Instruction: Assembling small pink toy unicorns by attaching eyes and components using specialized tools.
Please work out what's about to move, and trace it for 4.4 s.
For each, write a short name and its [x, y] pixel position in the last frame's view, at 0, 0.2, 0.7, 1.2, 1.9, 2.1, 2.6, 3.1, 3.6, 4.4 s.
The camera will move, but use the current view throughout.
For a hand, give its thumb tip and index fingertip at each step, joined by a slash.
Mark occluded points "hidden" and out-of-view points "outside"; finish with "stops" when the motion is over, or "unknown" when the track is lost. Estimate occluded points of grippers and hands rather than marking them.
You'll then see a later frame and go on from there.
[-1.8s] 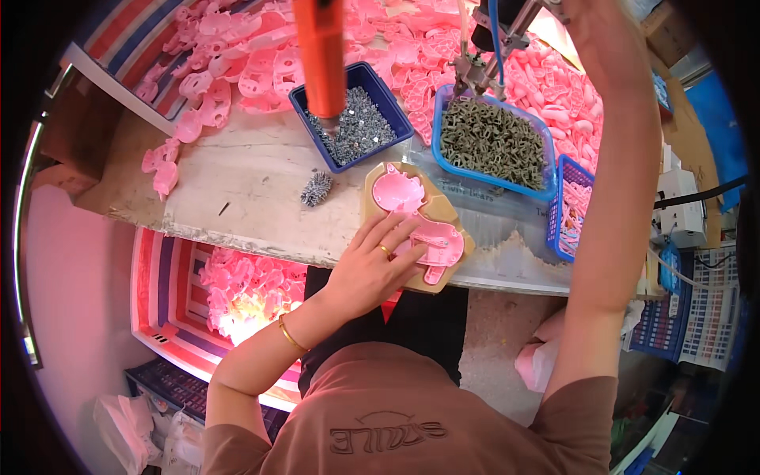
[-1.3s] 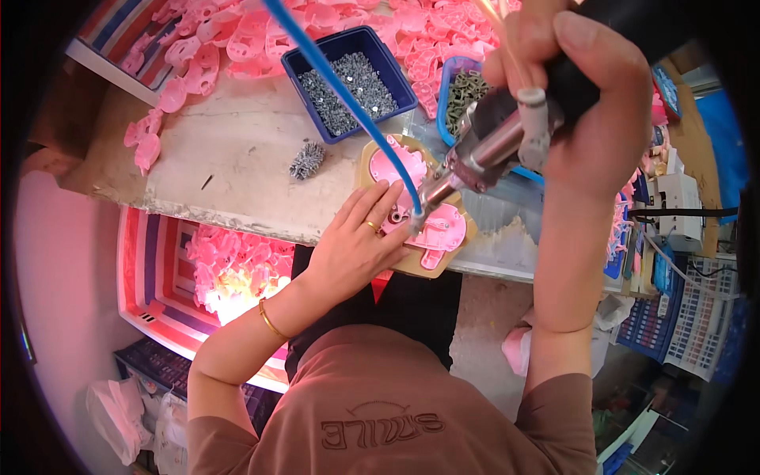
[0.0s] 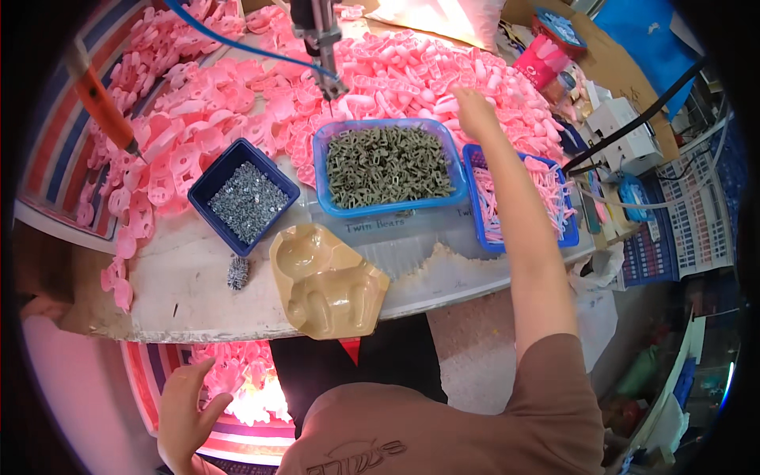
pink unicorn body shell: hidden hidden hidden hidden hidden hidden hidden hidden [155, 201] [318, 277]
small pink unicorn leg: hidden [439, 102] [418, 254] [361, 293] [319, 303] [319, 304] [360, 302] [358, 317] stops
small pink unicorn leg: hidden hidden hidden hidden [386, 224] [363, 291] [366, 277] [321, 311] [321, 310] hidden
left hand: [231, 407]/[217, 371] [261, 378]/[254, 344] [394, 303]/[409, 270] [357, 332]/[361, 306] [323, 340]/[325, 319] [327, 337]/[329, 315] [361, 336]/[358, 311] [232, 291]/[228, 281] [170, 205]/[158, 202] [333, 354]/[323, 331]
right hand: [454, 105]/[448, 89] [453, 113]/[449, 99] [408, 235]/[409, 249] [437, 96]/[434, 92] [384, 205]/[378, 198] [363, 280]/[357, 270] [367, 275]/[361, 266] [329, 296]/[325, 279] [332, 303]/[330, 296] [346, 272]/[339, 265]

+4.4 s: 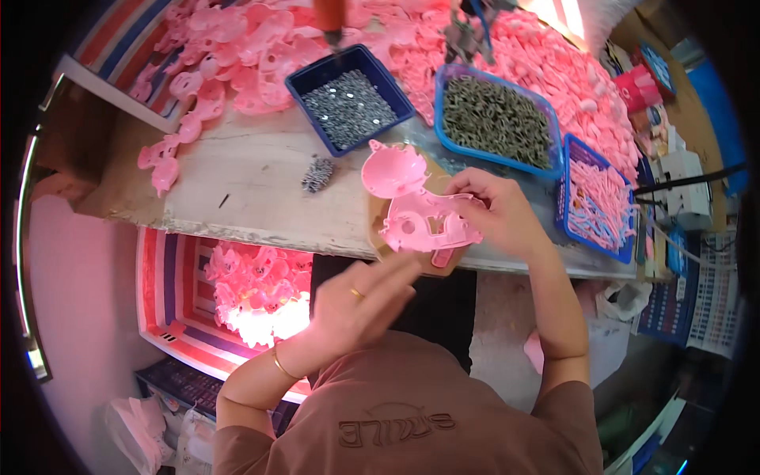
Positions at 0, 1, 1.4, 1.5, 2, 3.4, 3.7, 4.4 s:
small olive plastic connector: hidden hidden hidden hidden hidden [450, 209] [447, 211] [450, 227]
thin pink plastic lever: hidden hidden hidden hidden hidden [581, 180] [521, 200] [464, 224]
left hand: [405, 289]/[413, 259] [428, 259]/[438, 204] [435, 264]/[440, 210] [433, 264]/[439, 210] [430, 263]/[437, 214] [441, 192]/[448, 200] [443, 196]/[448, 203] [450, 208]/[452, 219]
right hand: [446, 209]/[440, 199] [457, 255]/[460, 208] [455, 253]/[458, 210] [458, 247]/[460, 208] [474, 130]/[475, 121] [585, 196]/[582, 187] [530, 204]/[522, 196] [464, 235]/[468, 220]

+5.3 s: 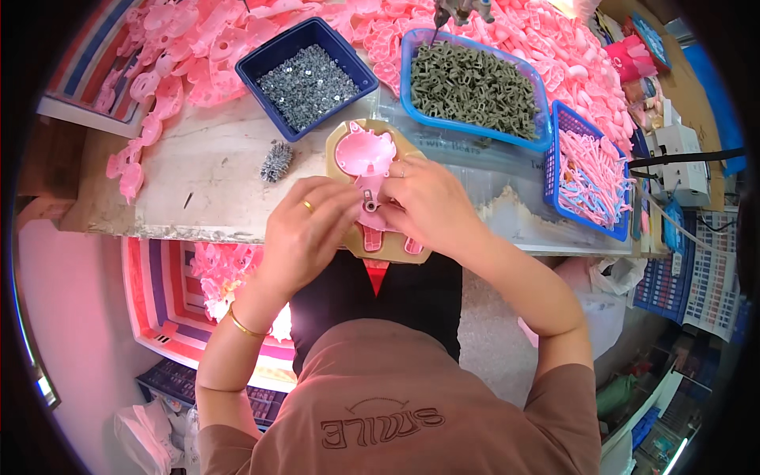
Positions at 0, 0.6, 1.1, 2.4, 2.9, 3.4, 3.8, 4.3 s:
orange electric screwdriver: outside outside outside outside [444, 4] [492, 53] [503, 99] [504, 117]
pink unicorn body shell: [374, 184] [384, 188] [383, 186] [392, 190] stops
thin pink plastic lever: [409, 205] [394, 206] [396, 203] [404, 204] [404, 204] hidden hidden hidden
left hand: [350, 208]/[353, 192] [372, 241]/[373, 211] [372, 237]/[374, 208] [328, 115]/[316, 110] [384, 183]/[374, 172] [405, 210]/[404, 193] [413, 231]/[418, 198] [407, 228]/[412, 204]
right hand: [382, 210]/[383, 197] [415, 215]/[419, 203] [417, 212]/[423, 205] [315, 4]/outside [347, 72]/[339, 36] [394, 129]/[388, 87] [436, 134]/[434, 112] [430, 150]/[439, 142]

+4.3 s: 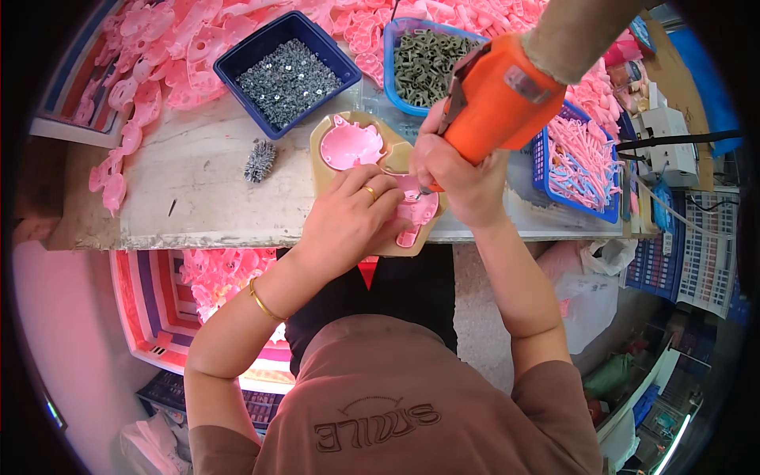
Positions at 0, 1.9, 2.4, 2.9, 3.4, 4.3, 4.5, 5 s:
orange electric screwdriver: [493, 104] hidden outside stops
black pneumatic screwdriver with blue hose: hidden [441, 54] outside stops
pink unicorn body shell: [378, 180] [383, 184] [327, 230] hidden hidden hidden hidden hidden
small pink unicorn leg: [407, 236] [407, 236] [373, 293] hidden hidden hidden hidden hidden
small pink unicorn leg: hidden hidden hidden hidden [472, 174] [414, 227] [411, 216] [409, 224]
small pink unicorn leg: hidden hidden hidden hidden hidden hidden [543, 27] [379, 212]
left hand: [396, 221]/[400, 196] [370, 241]/[379, 207] [297, 277]/[299, 264] [289, 299]/[296, 247] [428, 226]/[453, 196] [389, 266]/[405, 244] [385, 265]/[402, 240] [379, 283]/[399, 269]
right hand: [418, 141]/[427, 133] [377, 52]/outside unknown

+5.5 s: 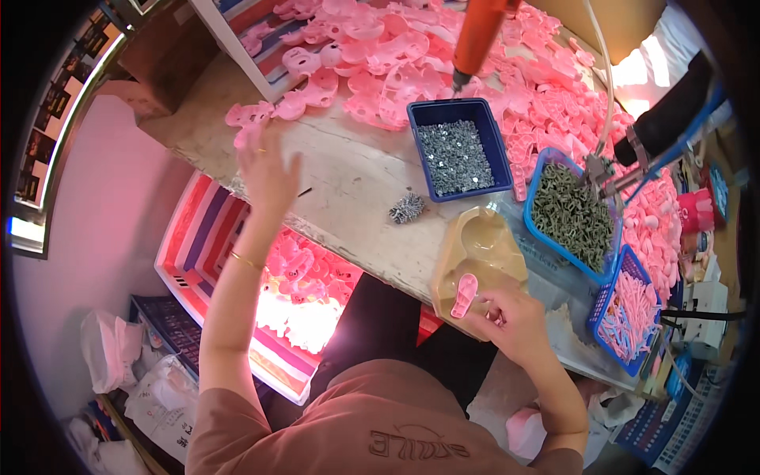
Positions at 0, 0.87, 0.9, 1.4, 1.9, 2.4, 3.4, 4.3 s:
pink unicorn body shell: [248, 121] [505, 246] [507, 244] [479, 270] [477, 270] [478, 272] [485, 271] [508, 275]
small olive plastic connector: hidden hidden hidden hidden hidden hidden [582, 244] [531, 294]
left hand: [295, 151]/[281, 129] [418, 278]/[413, 217] [422, 281]/[416, 217] [466, 306]/[493, 258] [471, 307]/[500, 267] [475, 310]/[501, 268] [470, 307]/[496, 267] [523, 304]/[539, 282]
right hand: [467, 321]/[478, 302] [510, 296]/[524, 271] [510, 292]/[523, 272] [499, 319]/[517, 280] [496, 320]/[515, 280] [492, 318]/[510, 281] [587, 248]/[586, 237] [544, 304]/[544, 291]

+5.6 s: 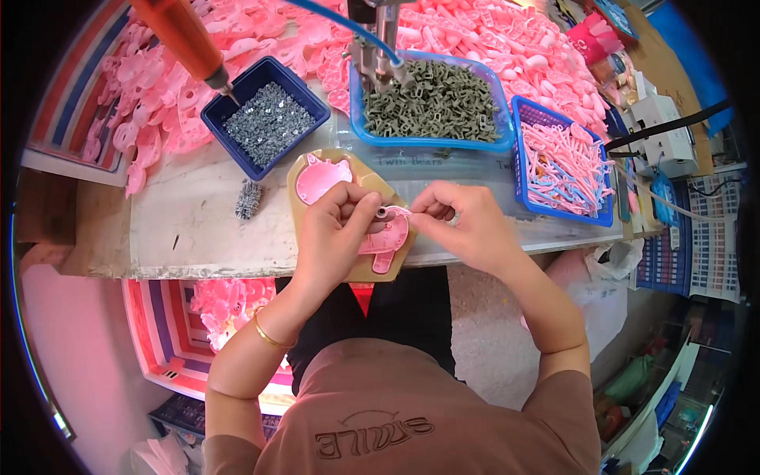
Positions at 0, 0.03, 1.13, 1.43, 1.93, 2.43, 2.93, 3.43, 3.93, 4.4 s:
orange electric screwdriver: [178, 36] [178, 36] [178, 36] [178, 36] [178, 36] [178, 36] [178, 36] [203, 34] [297, 35] [314, 44]
pink unicorn body shell: [351, 210] [351, 210] [332, 213] [332, 212] [338, 213] [345, 213] [344, 213] [330, 218] stops
small olive plastic connector: [381, 213] [381, 213] [337, 229] [336, 229] [335, 230] [334, 232] [337, 230] stops
thin pink plastic lever: [400, 211] [400, 211] [351, 230] [354, 230] [358, 228] [360, 225] [361, 225] [348, 229] stops
left hand: [373, 196]/[377, 202] [373, 197]/[376, 203] [303, 213]/[306, 202] [318, 237]/[324, 222] [336, 262]/[342, 238] [337, 259]/[343, 233] [337, 258]/[340, 231] [270, 157]/[265, 152] [274, 147]/[269, 145] [321, 180]/[313, 171]
right hand: [412, 224]/[414, 216] [411, 223]/[413, 215] [351, 237]/[355, 224] [350, 235]/[358, 226] [366, 237]/[367, 225] [379, 230]/[379, 217] [377, 232]/[381, 224] [145, 81]/outside [232, 97]/[262, 42] [244, 101]/[262, 63]

